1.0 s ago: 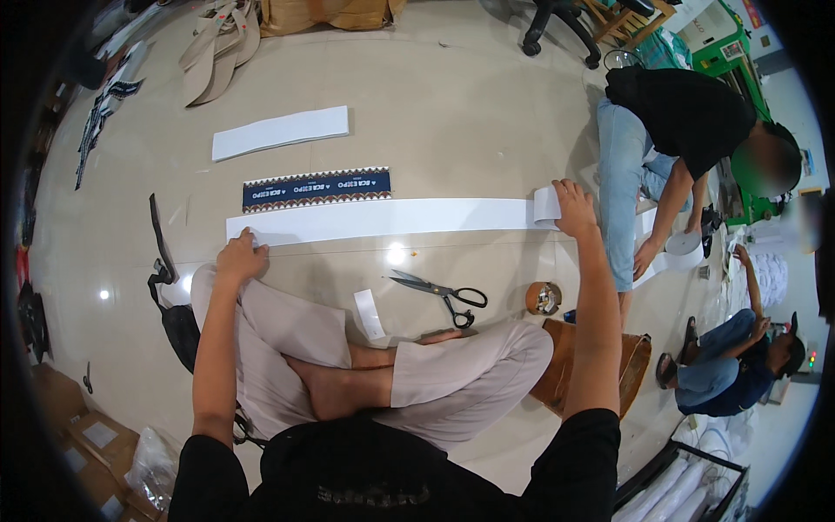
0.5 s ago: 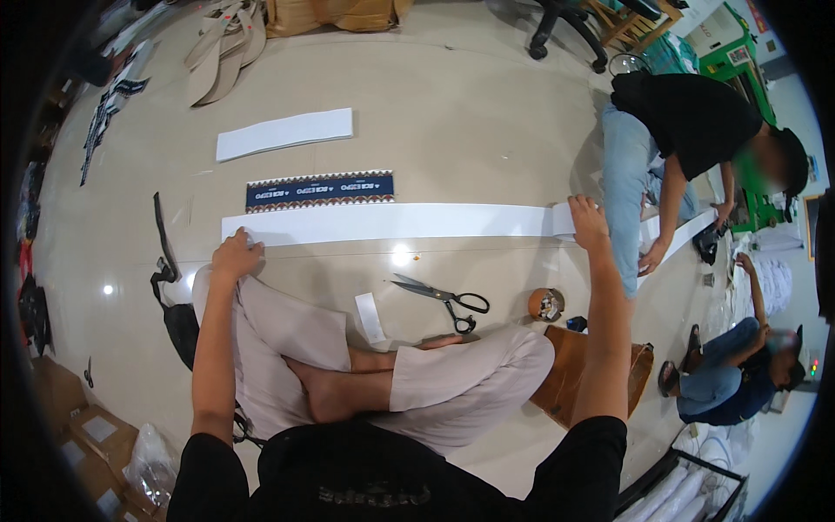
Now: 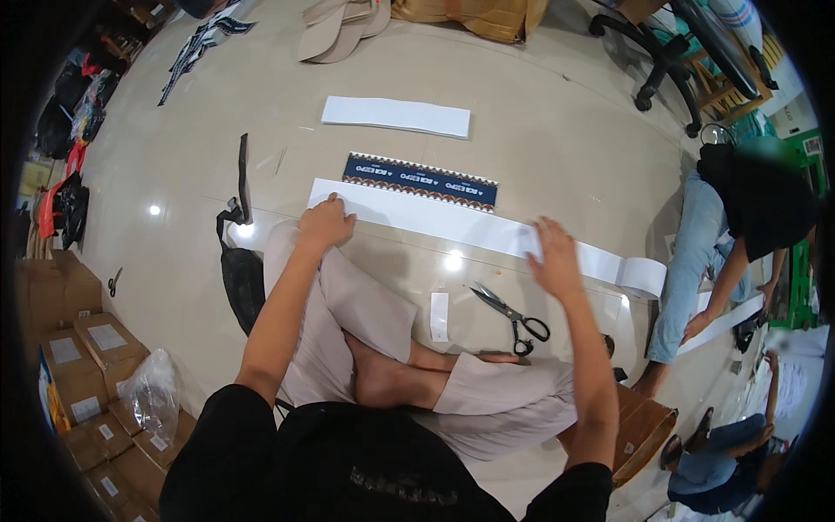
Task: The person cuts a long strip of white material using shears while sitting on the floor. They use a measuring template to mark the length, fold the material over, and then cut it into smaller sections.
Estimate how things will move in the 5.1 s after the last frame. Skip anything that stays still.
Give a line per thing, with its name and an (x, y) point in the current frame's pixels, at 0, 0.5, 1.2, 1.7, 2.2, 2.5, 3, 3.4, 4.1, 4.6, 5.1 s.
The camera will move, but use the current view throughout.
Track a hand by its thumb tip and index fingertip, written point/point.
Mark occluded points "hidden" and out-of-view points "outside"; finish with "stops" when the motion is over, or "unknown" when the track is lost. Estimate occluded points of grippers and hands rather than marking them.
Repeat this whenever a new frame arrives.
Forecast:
long white strip with rolled end: (480, 231) (478, 235) (470, 230) (483, 232) (482, 230) (478, 228) (480, 227) (480, 228) (481, 228) (506, 225) (506, 225)
left hand: (353, 218)/(336, 207) (388, 242)/(376, 220) (384, 235)/(367, 212) (381, 235)/(366, 211) (380, 235)/(366, 211) (382, 237)/(367, 211) (383, 237)/(367, 211) (381, 236)/(366, 211) (381, 235)/(366, 210) (391, 260)/(384, 240) (397, 321)/(387, 307)
right hand: (535, 257)/(542, 225) (501, 260)/(514, 241) (482, 256)/(492, 233) stops

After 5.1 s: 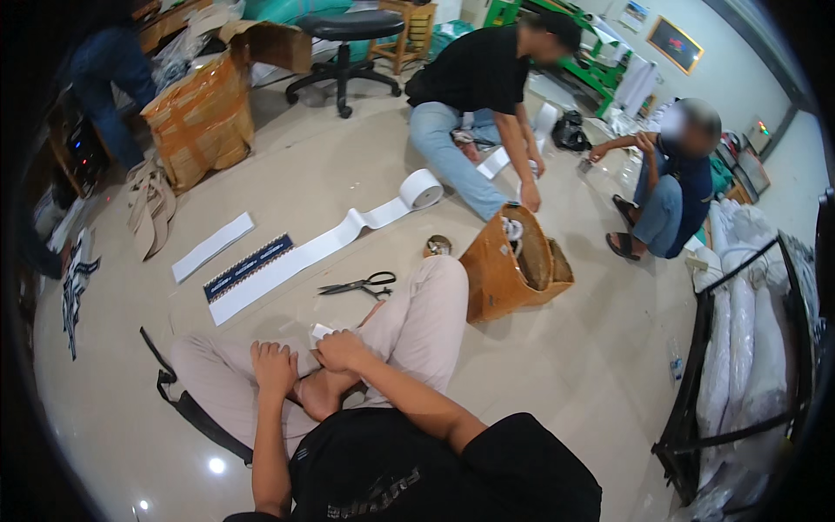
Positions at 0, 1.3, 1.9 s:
left hand: (292, 353)/(282, 352) (185, 331)/(212, 323) (208, 465)/(220, 477)
right hand: (317, 358)/(327, 353) (237, 215)/(232, 211) (162, 199)/(159, 203)

